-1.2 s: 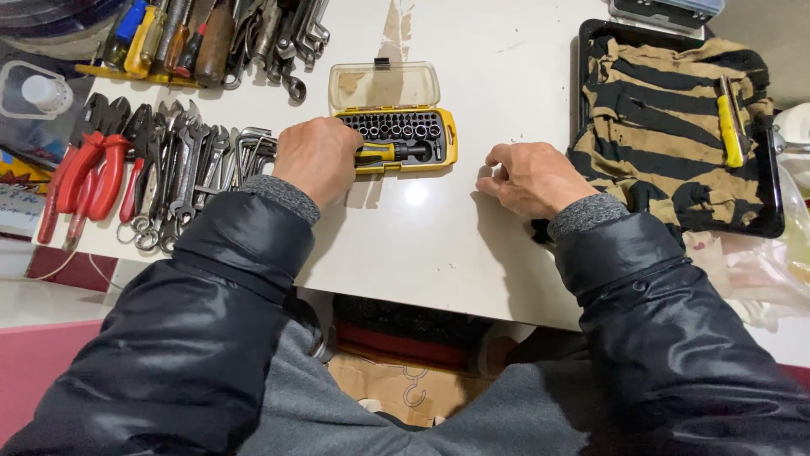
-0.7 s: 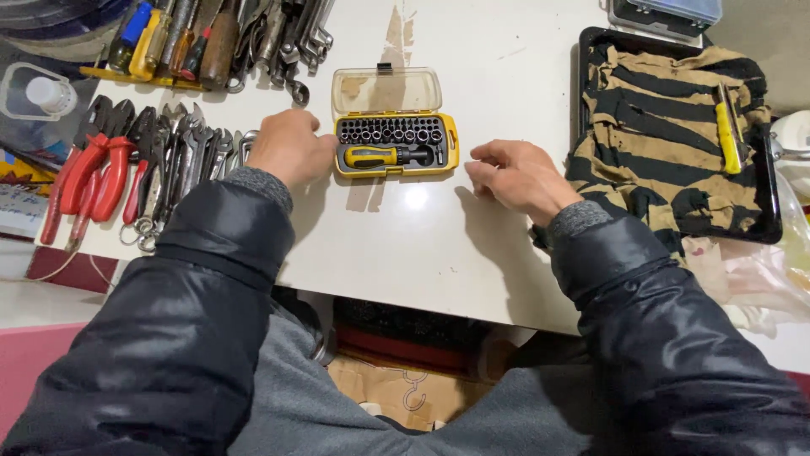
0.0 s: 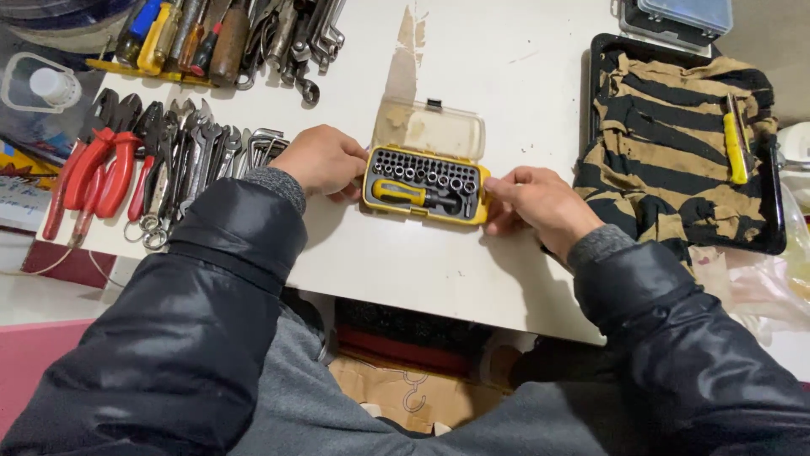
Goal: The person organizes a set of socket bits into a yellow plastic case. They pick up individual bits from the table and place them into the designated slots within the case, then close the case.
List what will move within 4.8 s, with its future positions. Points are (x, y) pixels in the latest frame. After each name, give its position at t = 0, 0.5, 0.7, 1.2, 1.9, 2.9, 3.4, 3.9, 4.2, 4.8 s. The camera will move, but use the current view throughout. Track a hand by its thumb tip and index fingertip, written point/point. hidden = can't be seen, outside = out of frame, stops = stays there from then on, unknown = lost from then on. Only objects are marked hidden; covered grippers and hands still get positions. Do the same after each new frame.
yellow socket bit case with clear lid: (427, 176) (431, 187) (430, 188) (429, 188) (433, 184) (430, 187) stops
left hand: (363, 169)/(370, 169) (377, 162)/(373, 162) (383, 159)/(377, 158) (386, 156)/(373, 143) (384, 122)/(381, 138) (402, 150)/(393, 132) (393, 214)/(390, 164) (395, 220)/(398, 151) (405, 197)/(397, 150) (428, 208)/(406, 153)
right hand: (482, 181)/(488, 198) (489, 167)/(490, 172) (477, 163)/(489, 158) (474, 167)/(489, 152) (480, 161)/(486, 145) (458, 152)/(458, 143) (448, 208)/(444, 184) (447, 222)/(440, 193) (445, 228)/(438, 200) (446, 236)/(440, 204)

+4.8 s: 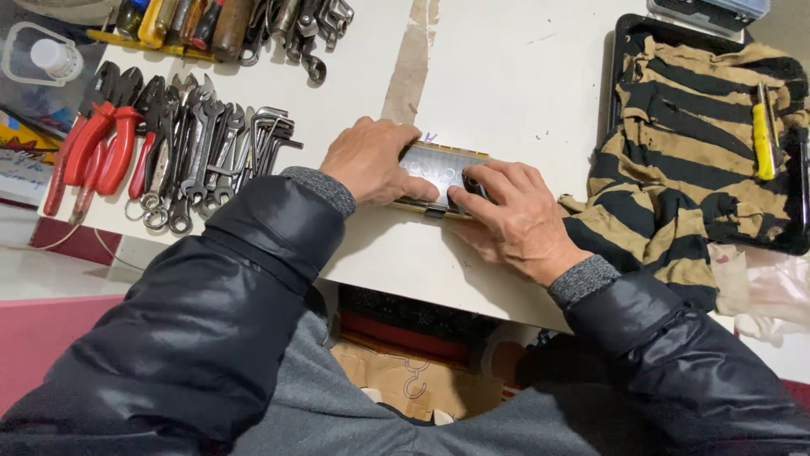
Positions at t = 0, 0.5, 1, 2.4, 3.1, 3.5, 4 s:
left hand: (438, 196)/(416, 137) (445, 196)/(422, 135) (443, 199)/(428, 141) (400, 213)/(427, 141) (401, 213)/(429, 144) (408, 217)/(433, 129) (417, 245)/(430, 133)
right hand: (454, 225)/(450, 192) (446, 207)/(454, 178) (434, 217)/(448, 188) (443, 228)/(434, 149) (440, 225)/(432, 150) (432, 225)/(429, 145) (457, 235)/(452, 152)

